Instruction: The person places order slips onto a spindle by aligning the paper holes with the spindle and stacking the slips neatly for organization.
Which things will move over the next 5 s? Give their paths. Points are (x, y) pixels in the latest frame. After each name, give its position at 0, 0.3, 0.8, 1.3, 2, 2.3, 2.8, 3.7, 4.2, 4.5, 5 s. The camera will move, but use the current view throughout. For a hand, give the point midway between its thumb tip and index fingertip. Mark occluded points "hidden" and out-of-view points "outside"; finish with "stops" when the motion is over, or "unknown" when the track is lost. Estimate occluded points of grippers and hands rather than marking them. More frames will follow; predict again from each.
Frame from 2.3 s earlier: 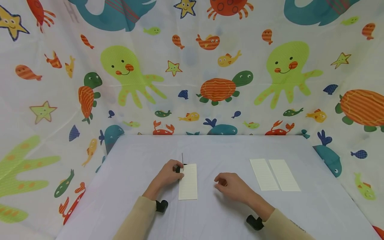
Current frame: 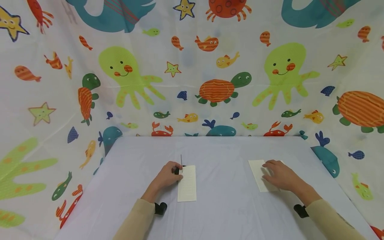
white lined paper slip: (260, 175) (260, 175) (260, 175) (259, 176) (258, 178) (258, 178) (255, 177) (245, 171) (237, 169) (236, 170) (227, 169)
right hand: (260, 174) (260, 176) (259, 177) (259, 177) (258, 178) (257, 176) (255, 173) (247, 172) (239, 170) (236, 169) (230, 166)

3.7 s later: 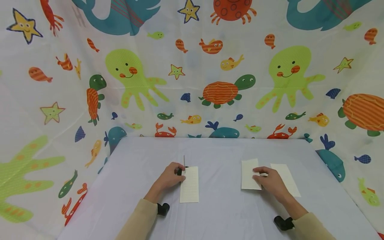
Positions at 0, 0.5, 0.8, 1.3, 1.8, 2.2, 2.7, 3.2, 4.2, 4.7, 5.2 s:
white lined paper slip: (251, 175) (242, 173) (239, 172) (233, 170) (224, 168) (219, 166) (211, 165) (204, 164) (192, 164) (190, 167) (189, 168)
left hand: (181, 175) (181, 174) (181, 175) (181, 175) (181, 175) (181, 175) (181, 175) (178, 170) (178, 148) stops
right hand: (251, 175) (242, 172) (239, 171) (233, 168) (225, 166) (219, 165) (211, 164) (204, 162) (193, 164) (190, 168) (190, 168)

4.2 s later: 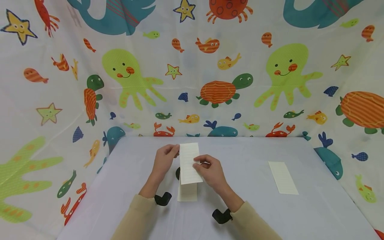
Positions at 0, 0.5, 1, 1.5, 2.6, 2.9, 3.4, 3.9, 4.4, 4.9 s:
white lined paper slip: (190, 163) (188, 166) (187, 167) (187, 167) (186, 171) (187, 175) (187, 180) stops
left hand: (176, 147) (177, 149) (177, 150) (177, 151) (177, 156) (178, 161) (178, 165) (178, 168) (177, 168) (179, 173)
right hand: (191, 162) (188, 166) (188, 167) (187, 168) (187, 173) (188, 176) (188, 184) (190, 188) stops

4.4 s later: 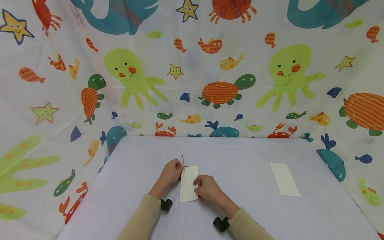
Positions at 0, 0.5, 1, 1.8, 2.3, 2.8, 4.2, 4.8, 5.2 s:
right hand: (192, 190) (192, 190) (193, 190) (203, 191) (213, 192) (226, 191) (265, 177) (276, 175) (281, 177)

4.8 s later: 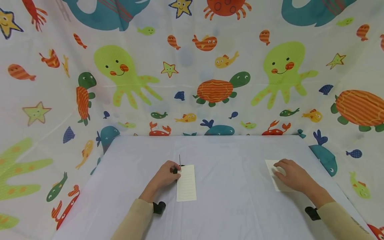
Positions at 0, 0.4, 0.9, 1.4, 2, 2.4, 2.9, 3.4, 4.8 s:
white lined paper slip: (278, 176) (278, 176) (278, 176) (277, 176) (276, 177) (276, 177) (276, 177) (275, 175) (255, 172)
right hand: (271, 172) (276, 174) (278, 176) (277, 176) (278, 177) (278, 176) (276, 174) (276, 173) (256, 172)

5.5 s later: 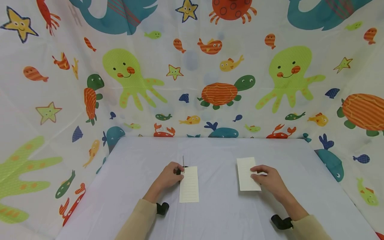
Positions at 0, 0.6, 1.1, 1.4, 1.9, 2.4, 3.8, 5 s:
white lined paper slip: (248, 174) (240, 173) (235, 171) (232, 170) (224, 168) (217, 167) (199, 163) (189, 166)
left hand: (179, 175) (179, 175) (179, 175) (179, 175) (180, 175) (179, 175) (176, 150) (178, 150)
right hand: (249, 174) (241, 172) (236, 170) (232, 169) (224, 168) (217, 166) (199, 163) (189, 166)

